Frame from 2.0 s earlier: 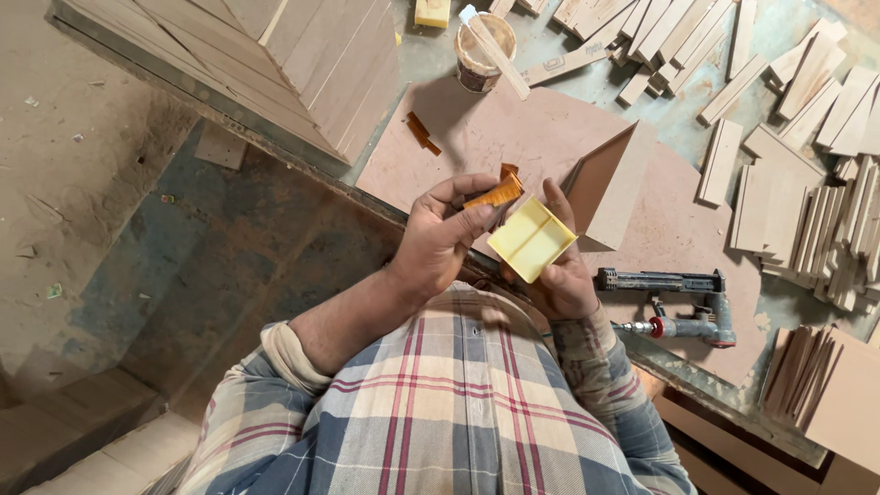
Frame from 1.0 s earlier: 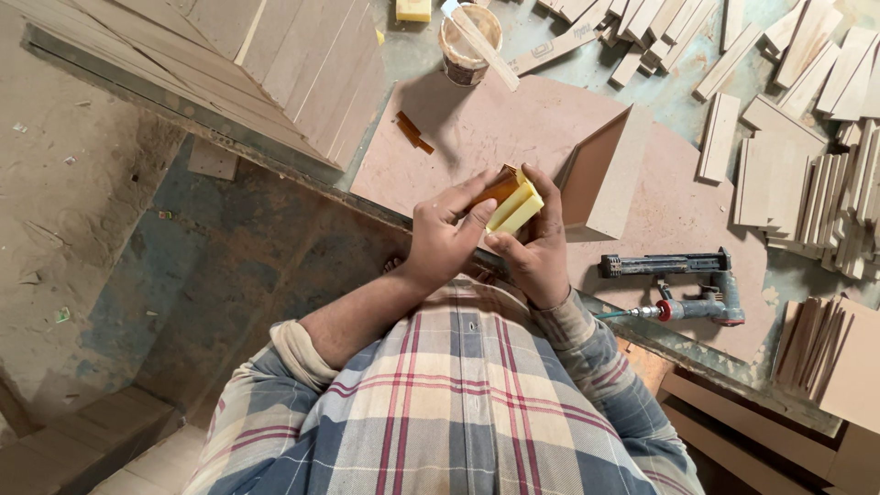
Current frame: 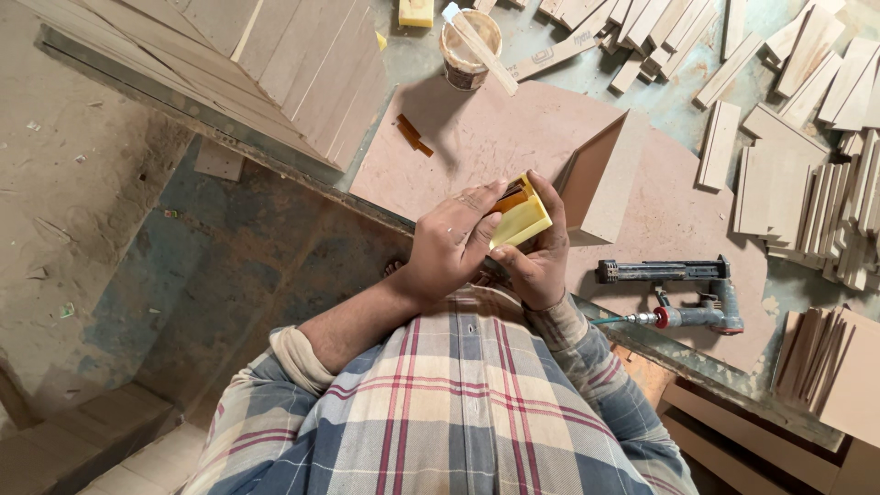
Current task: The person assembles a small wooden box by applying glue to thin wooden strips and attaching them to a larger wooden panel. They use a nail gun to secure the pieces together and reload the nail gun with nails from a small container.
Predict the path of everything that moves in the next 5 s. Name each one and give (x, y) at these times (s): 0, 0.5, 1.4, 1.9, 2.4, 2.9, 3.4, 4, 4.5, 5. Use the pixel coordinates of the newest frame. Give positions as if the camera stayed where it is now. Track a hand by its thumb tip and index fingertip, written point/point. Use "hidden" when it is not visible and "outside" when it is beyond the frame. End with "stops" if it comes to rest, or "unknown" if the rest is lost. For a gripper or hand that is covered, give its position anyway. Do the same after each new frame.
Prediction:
small yellow plastic nail container: (520, 213) (512, 213) (517, 217) (510, 211) (512, 212) (509, 210) (507, 218) (506, 226) (516, 223) (518, 220)
bundle of copper-coloured nail strips: (510, 198) (506, 195) (504, 196) (497, 191) (504, 192) (495, 198) (499, 215) (499, 223) (511, 219) (514, 218)
left hand: (496, 214)/(501, 182) (488, 214)/(499, 187) (496, 230)/(504, 207) (494, 223)/(500, 202) (490, 216)/(496, 198) (504, 241)/(505, 224) (480, 249)/(486, 210) (477, 252)/(490, 219) (487, 240)/(498, 215) (494, 243)/(512, 208)
right hand: (494, 251)/(533, 176) (495, 249)/(522, 174) (550, 217)/(512, 180) (544, 210)/(505, 186) (543, 207)/(505, 177) (540, 212)/(503, 185) (552, 217)/(501, 182) (551, 221)/(495, 190) (564, 223)/(510, 190) (566, 218)/(509, 181)

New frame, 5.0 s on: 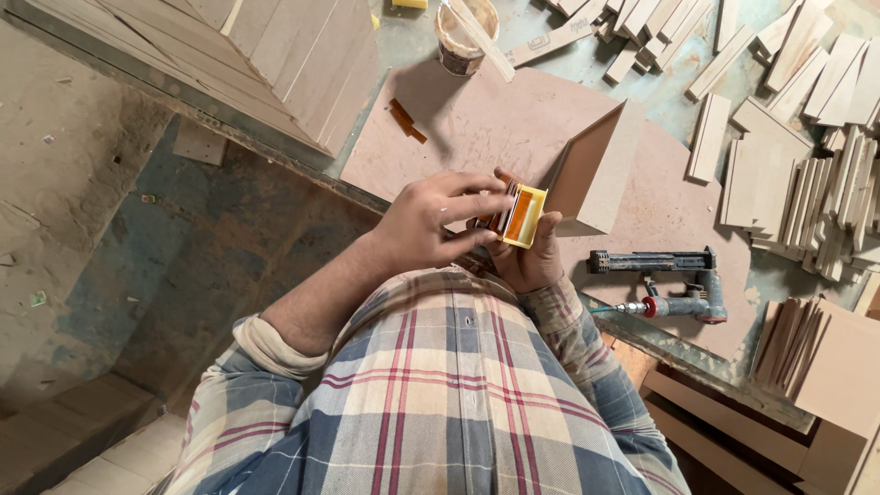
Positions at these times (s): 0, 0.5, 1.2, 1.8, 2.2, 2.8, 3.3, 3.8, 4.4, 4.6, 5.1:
small yellow plastic nail container: (513, 214) (506, 214) (502, 208) (503, 208) (505, 213) (508, 213) (497, 211) (455, 214) (472, 210) (469, 203) (469, 175)
bundle of copper-coloured nail strips: (509, 213) (503, 211) (495, 203) (502, 203) (505, 210) (504, 210) (494, 209) (451, 216) (467, 211) (463, 205) (464, 176)
left hand: (489, 238)/(508, 203) (482, 235)/(491, 214) (463, 201)/(470, 188) (506, 234)/(507, 226) (497, 236)/(503, 213) (486, 241)/(492, 221) (479, 231)/(480, 191) (446, 210)/(455, 195) (474, 213)/(470, 190) (476, 208)/(470, 182) (479, 186)/(470, 169)
right hand: (561, 214)/(503, 174) (554, 213)/(498, 177) (544, 207)/(502, 171) (539, 210)/(497, 179) (545, 210)/(499, 178) (556, 211)/(500, 178) (544, 200)/(487, 171) (473, 218)/(474, 182) (483, 213)/(490, 182) (492, 213)/(489, 187) (502, 201)/(495, 180)

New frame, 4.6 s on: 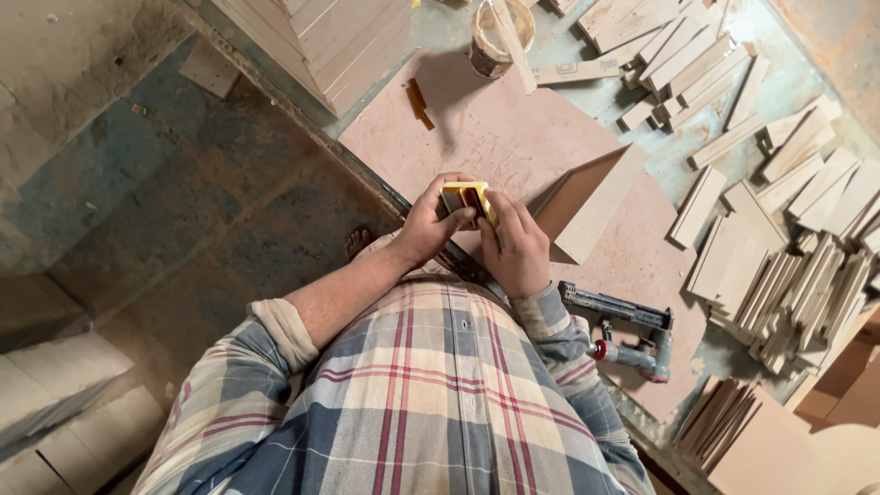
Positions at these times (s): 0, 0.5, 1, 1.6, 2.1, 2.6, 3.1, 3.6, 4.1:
small yellow plastic nail container: (466, 202) (475, 175) (458, 138) (422, 136) (384, 167) (407, 147) (458, 155) stops
bundle of copper-coloured nail strips: (461, 202) (471, 174) (454, 136) (409, 132) (375, 165) (398, 144) (451, 155) stops
copper-coloured nail strip: (418, 104) (418, 104) (418, 104) (418, 104) (438, 92) (461, 134) (462, 149) (503, 181) (474, 165)
left hand: (472, 209)/(473, 183) (481, 189)/(478, 171) (459, 146)/(470, 125) (419, 136)/(426, 126) (389, 168)/(387, 161) (410, 149)/(410, 142) (459, 156)/(464, 152) (469, 151)/(473, 151) (467, 148)/(467, 150)
right hand: (485, 218)/(492, 191) (500, 209)/(500, 186) (484, 163)/(484, 146) (467, 134)/(473, 118) (448, 111)/(448, 98) (476, 145)/(471, 145) (462, 169)/(473, 144) (502, 193)/(518, 173) (478, 180)/(476, 167)

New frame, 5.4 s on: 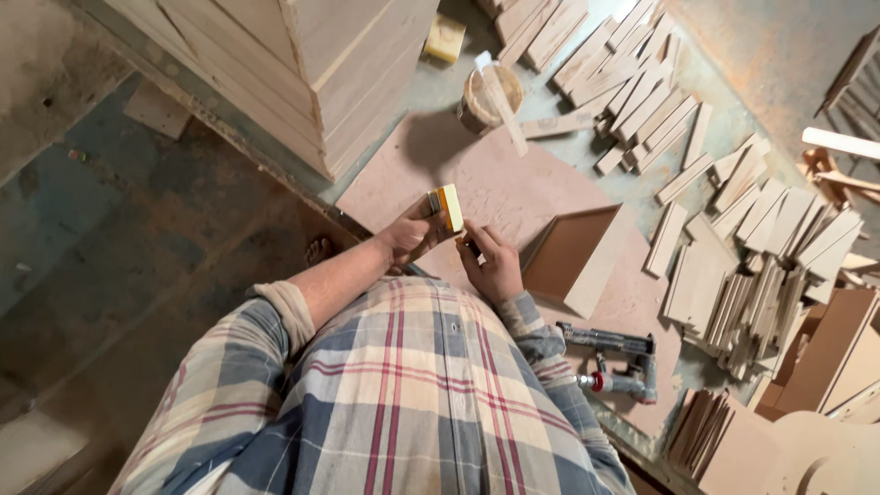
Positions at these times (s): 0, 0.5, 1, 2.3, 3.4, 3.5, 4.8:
small yellow plastic nail container: (444, 210) (456, 211) (466, 209) (389, 82) stops
bundle of copper-coloured nail strips: (436, 206) (449, 211) (460, 203) (398, 87) (398, 87) (398, 87) hidden
copper-coloured nail strip: hidden hidden hidden (513, 373) (612, 420) (627, 429) outside
left hand: (446, 213)/(455, 201) (455, 210)/(466, 193) (465, 207)/(471, 191) (417, 135)/(402, 108) (604, 430)/(596, 422) (629, 451)/(619, 444) outside
right hand: (462, 245)/(464, 220) (465, 239)/(473, 216) (472, 231)/(480, 206) (517, 368)/(524, 362) (601, 428)/(613, 419) (611, 439)/(616, 427) outside

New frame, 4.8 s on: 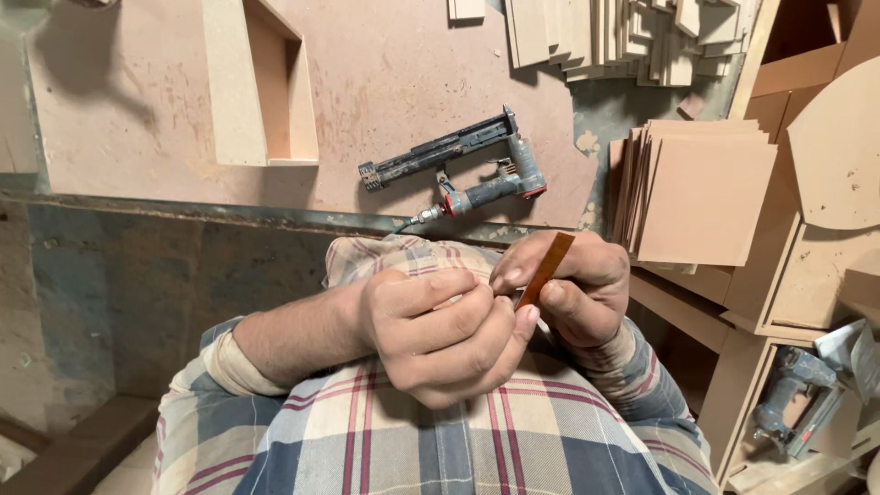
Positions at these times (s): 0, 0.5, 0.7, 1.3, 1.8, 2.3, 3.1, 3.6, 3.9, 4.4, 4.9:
copper-coloured nail strip: (545, 271) (559, 260) (567, 262) (595, 280) (521, 267) (519, 272) (469, 150) (457, 157) (447, 152) (441, 146) (475, 117)
grey and red pneumatic nail gun: (465, 165) (465, 165) (465, 165) (465, 165) (465, 165) (465, 165) (458, 175) (450, 186) (442, 186) (444, 179) (483, 159)
left hand: (497, 322)/(526, 311) (518, 312)/(549, 304) (524, 310)/(558, 306) (578, 301)/(614, 307) (478, 308)/(498, 304) (486, 301)/(486, 310) (395, 203)/(391, 168) (387, 225)/(389, 183) (384, 226)/(390, 184) (371, 238)/(379, 189) (377, 227)/(388, 186)
right hand: (549, 289)/(521, 285) (569, 277)/(550, 291) (567, 282)/(554, 297) (575, 305)/(574, 313) (534, 293)/(521, 290) (518, 297)/(515, 291) (474, 150)/(476, 153) (458, 158)/(459, 162) (451, 154)/(456, 157) (462, 187)/(481, 170) (504, 174)/(502, 172)

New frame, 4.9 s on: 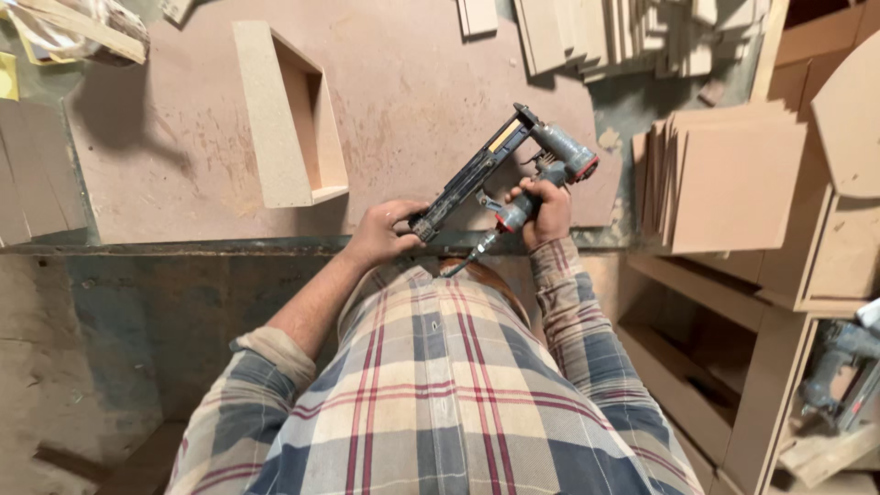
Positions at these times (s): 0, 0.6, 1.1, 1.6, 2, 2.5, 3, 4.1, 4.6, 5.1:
copper-coloured nail strip: (505, 135) (518, 73) (387, 63) hidden hidden hidden hidden hidden hidden hidden
grey and red pneumatic nail gun: (512, 172) (559, 118) (424, 138) (329, 142) (449, 159) (417, 225) (252, 229) (199, 207) (205, 204) (434, 166)
left hand: (418, 245)/(426, 206) (407, 154)/(454, 132) (231, 142)/(312, 90) (240, 144)/(278, 99) (207, 188)/(178, 162) (247, 175)/(237, 153) (243, 171)/(249, 161) (250, 176)/(233, 145) (253, 178)/(236, 144) (258, 177)/(235, 126)
right hand: (535, 186)/(532, 184) (564, 155)/(560, 137) (423, 184)/(419, 160) (337, 182)/(340, 163) (444, 172)/(464, 140) (440, 218)/(449, 245) (288, 232)/(323, 242) (226, 216)/(280, 238) (229, 213)/(283, 239) (422, 170)/(467, 169)

